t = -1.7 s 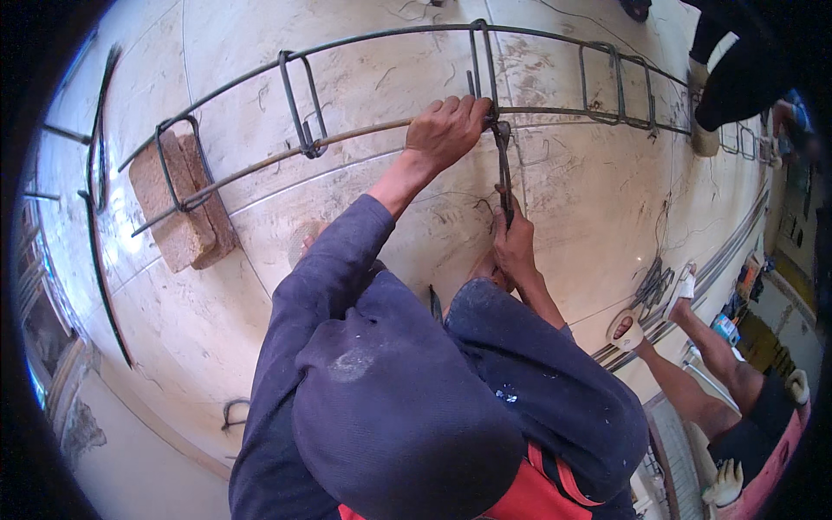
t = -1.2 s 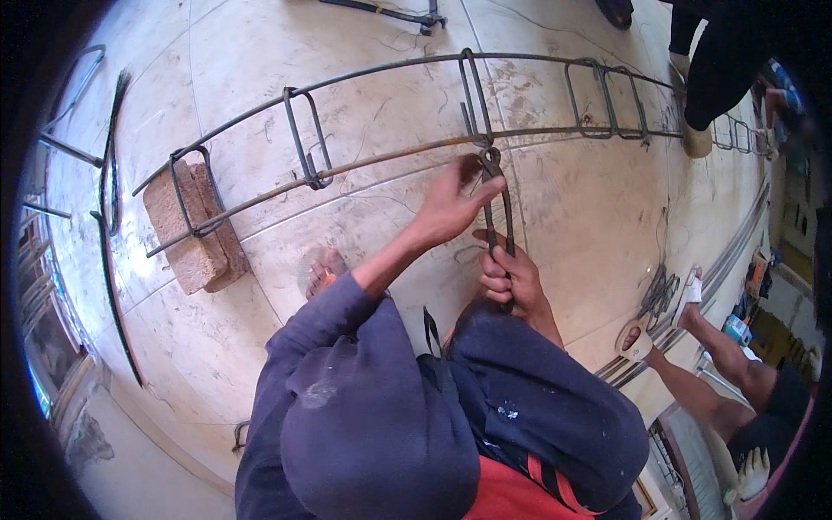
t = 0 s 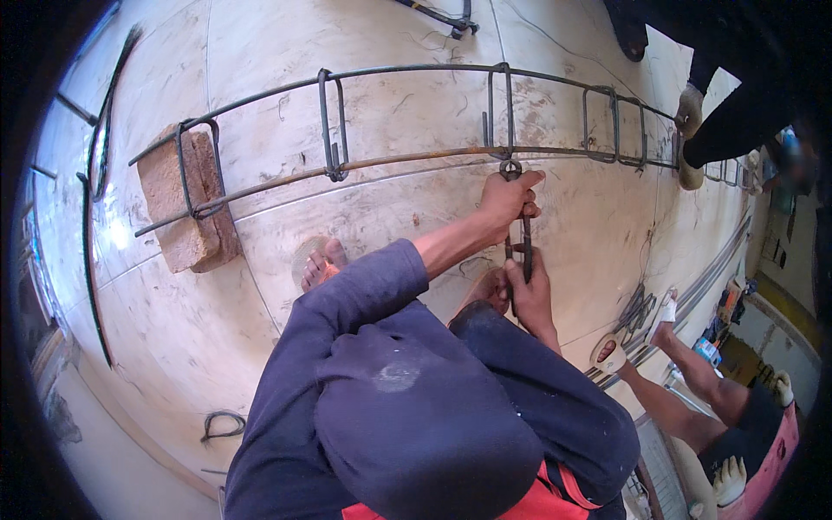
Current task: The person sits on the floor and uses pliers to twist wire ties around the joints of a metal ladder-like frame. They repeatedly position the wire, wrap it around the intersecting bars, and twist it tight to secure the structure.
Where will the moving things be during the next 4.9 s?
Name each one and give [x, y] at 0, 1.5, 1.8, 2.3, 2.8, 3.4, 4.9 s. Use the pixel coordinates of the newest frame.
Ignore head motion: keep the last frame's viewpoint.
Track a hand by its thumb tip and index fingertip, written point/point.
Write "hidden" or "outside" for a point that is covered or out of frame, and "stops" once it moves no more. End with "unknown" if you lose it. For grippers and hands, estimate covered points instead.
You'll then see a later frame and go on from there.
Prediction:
long black pincer pliers: [517, 221] [522, 220] [518, 221] [518, 220] [513, 226] [519, 220] [548, 227]
left hand: [541, 174]/[527, 183] [550, 177]/[525, 190] [544, 179]/[542, 189] [540, 183]/[520, 206] [542, 170]/[537, 198] [548, 167]/[532, 187] [551, 184]/[544, 192]
right hand: [513, 259]/[512, 252] [507, 267]/[517, 256] [505, 269]/[519, 268] [513, 269]/[521, 268] [504, 270]/[512, 258] [520, 263]/[506, 255] [548, 265]/[544, 244]

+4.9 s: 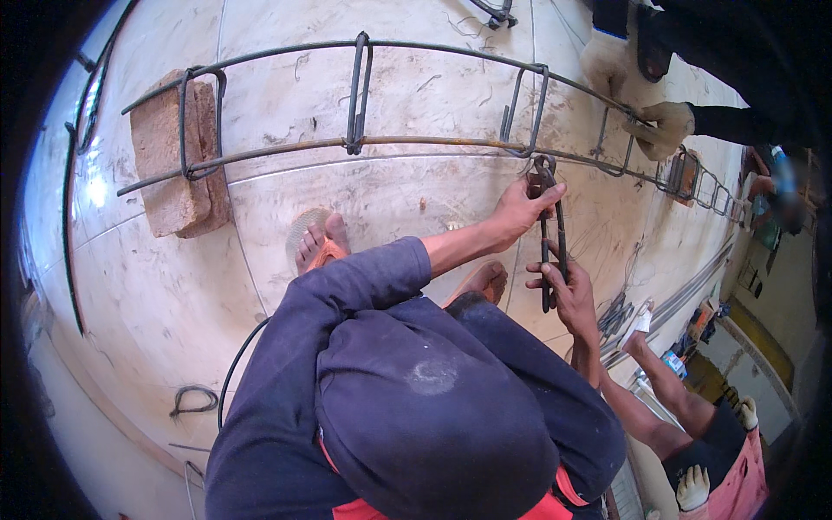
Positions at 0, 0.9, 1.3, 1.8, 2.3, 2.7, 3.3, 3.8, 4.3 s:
long black pincer pliers: [551, 227] [546, 216] [520, 209] [515, 216] [532, 208] [528, 222] [521, 222] [527, 226] [521, 224]
left hand: [562, 187]/[551, 192] [561, 191]/[556, 197] [538, 191]/[530, 191] [558, 181]/[547, 192] [562, 176]/[545, 191] [560, 180]/[546, 186] [547, 185]/[537, 190] [552, 178]/[536, 188] [548, 177]/[533, 193]
right hand: [548, 264]/[544, 243] [547, 261]/[552, 238] [508, 242]/[504, 241] [504, 251]/[486, 260] [530, 261]/[542, 245] [542, 254]/[515, 265] [528, 263]/[507, 261] [525, 273]/[532, 261] [532, 260]/[508, 282]

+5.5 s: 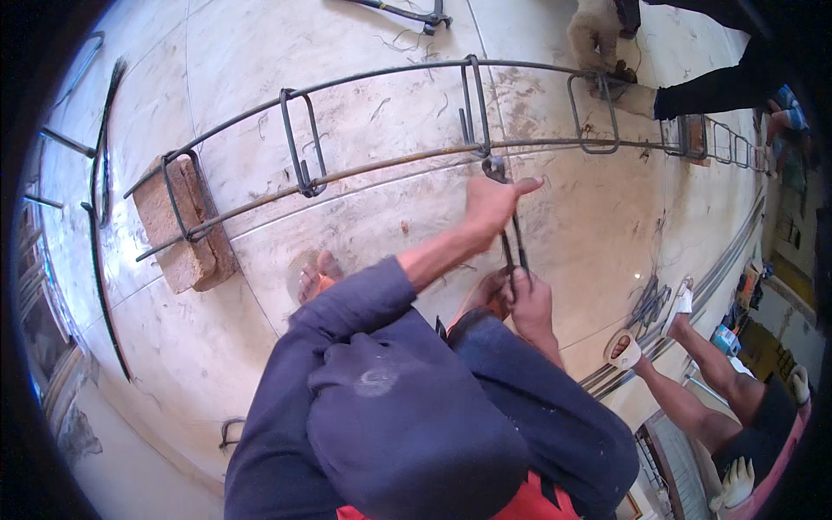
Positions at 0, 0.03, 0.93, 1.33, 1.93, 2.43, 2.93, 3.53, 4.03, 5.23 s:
long black pincer pliers: [510, 224] [510, 224] [500, 226] [511, 226] [521, 218] [508, 227] [494, 226] [512, 220] [495, 238] [529, 227]
left hand: [527, 173]/[515, 186] [529, 182]/[515, 192] [527, 164]/[510, 184] [531, 169]/[511, 190] [524, 159]/[521, 187] [529, 161]/[510, 179] [529, 171]/[512, 191] [533, 176]/[515, 197] [518, 182]/[499, 203] [528, 209]/[514, 199]
right hand: [509, 271]/[513, 266] [510, 273]/[500, 278] [520, 262]/[496, 297] [521, 274]/[509, 292] [524, 272]/[534, 267] [528, 274]/[512, 284] [523, 272]/[504, 306] [515, 268]/[499, 279] [515, 276]/[493, 290] [580, 274]/[562, 280]

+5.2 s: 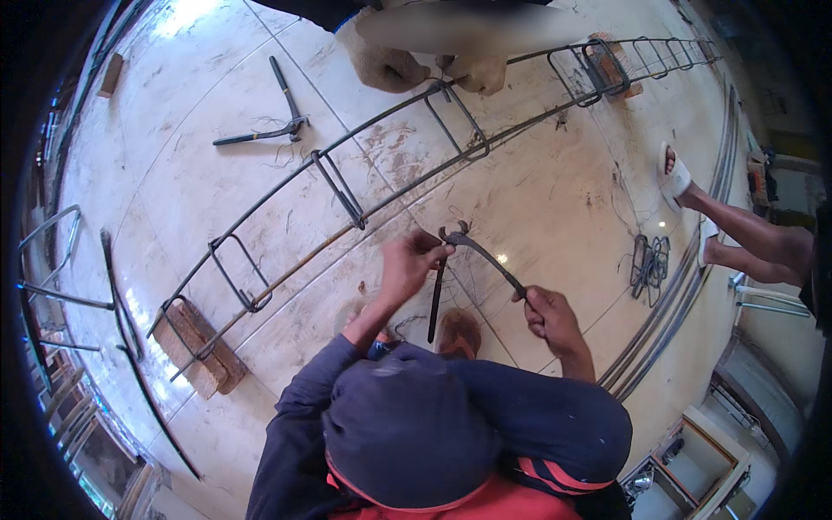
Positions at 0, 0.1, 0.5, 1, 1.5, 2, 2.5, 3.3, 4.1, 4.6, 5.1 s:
long black pincer pliers: [464, 264] [468, 263] [500, 264] [496, 302] [530, 204] [528, 194] stops
thin tie wire strands: [422, 266] [438, 257] [403, 240] [396, 241] [378, 286] [457, 252] [432, 241] [358, 260] [376, 245] [400, 231] [398, 244]
left hand: [451, 251]/[438, 245] [459, 252]/[444, 246] [416, 225]/[417, 237] [399, 221]/[396, 229] [365, 258]/[364, 274] [432, 207]/[446, 216] [341, 183]/[365, 179] [238, 228]/[258, 212] [230, 233]/[250, 216] [312, 205]/[338, 197] [300, 192]/[323, 186]
right hand: [524, 291]/[511, 302] [524, 299]/[512, 308] [570, 275]/[553, 292] [557, 273]/[549, 296] [583, 205]/[579, 223] [539, 229]/[512, 193] [494, 257]/[473, 249] [539, 229]/[518, 198] [500, 232]/[468, 216] [448, 267]/[426, 218] [476, 259]/[449, 238]

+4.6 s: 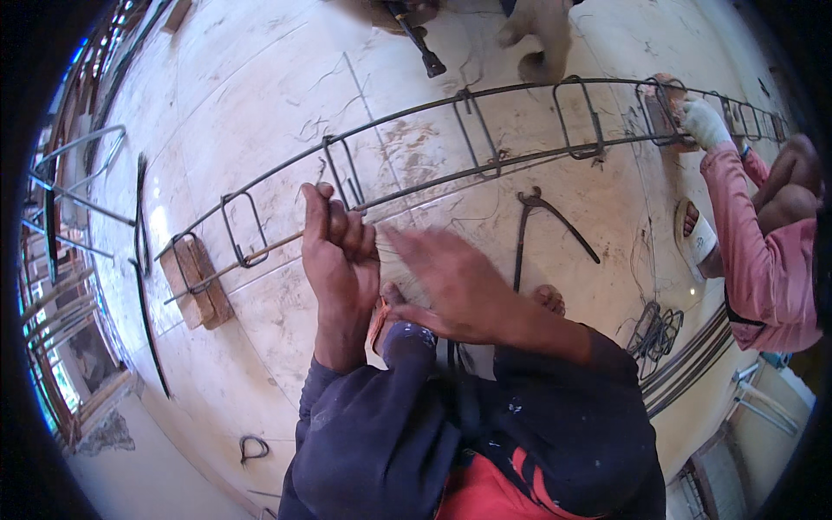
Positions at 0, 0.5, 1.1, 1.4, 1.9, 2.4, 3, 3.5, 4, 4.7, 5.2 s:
thin tie wire strands: [370, 234] [373, 244] [441, 239] [446, 220] [452, 223] [476, 220] [517, 205] [496, 191] [493, 216] [491, 194] [484, 194]
left hand: [294, 190]/[320, 188] [290, 175]/[311, 175] [343, 163]/[370, 142] [344, 152]/[369, 123] [380, 136]/[396, 124] [449, 164]/[455, 169] [499, 157]/[471, 158] [486, 157]/[479, 165] [500, 156]/[473, 148] [493, 160]/[471, 146] [488, 163]/[453, 161]
right hand: [412, 281]/[401, 227] [456, 279]/[433, 251] [512, 294]/[493, 284] [513, 288]/[492, 280] [522, 289]/[511, 276] [520, 278]/[512, 258] [559, 254]/[547, 255] [532, 245]/[521, 239] [542, 275]/[534, 268] [510, 234]/[501, 228] [505, 230]/[493, 226]

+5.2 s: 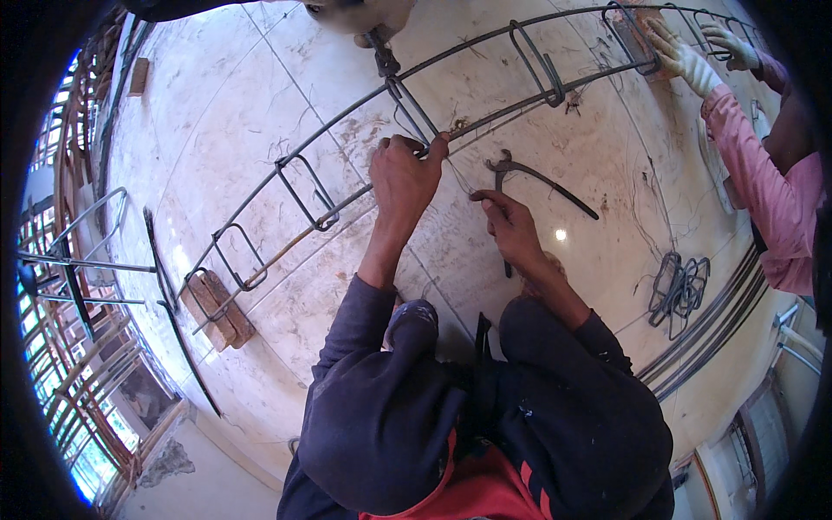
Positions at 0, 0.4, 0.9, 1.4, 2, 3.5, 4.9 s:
thin tie wire strands: [454, 170] [460, 175] [470, 163] [454, 114] [452, 137] [471, 152] [464, 144]
left hand: [445, 139]/[414, 145] [446, 132]/[434, 143] [449, 131]/[438, 136] [448, 135]/[437, 140] [453, 141]/[438, 141] [466, 139]/[447, 126] [465, 147]/[455, 135]
right hand: [485, 203]/[475, 200] [491, 213]/[483, 204] [519, 199]/[514, 180] [467, 86]/[468, 80] [474, 147]/[457, 132] [494, 171]/[490, 157] [634, 125]/[631, 80]

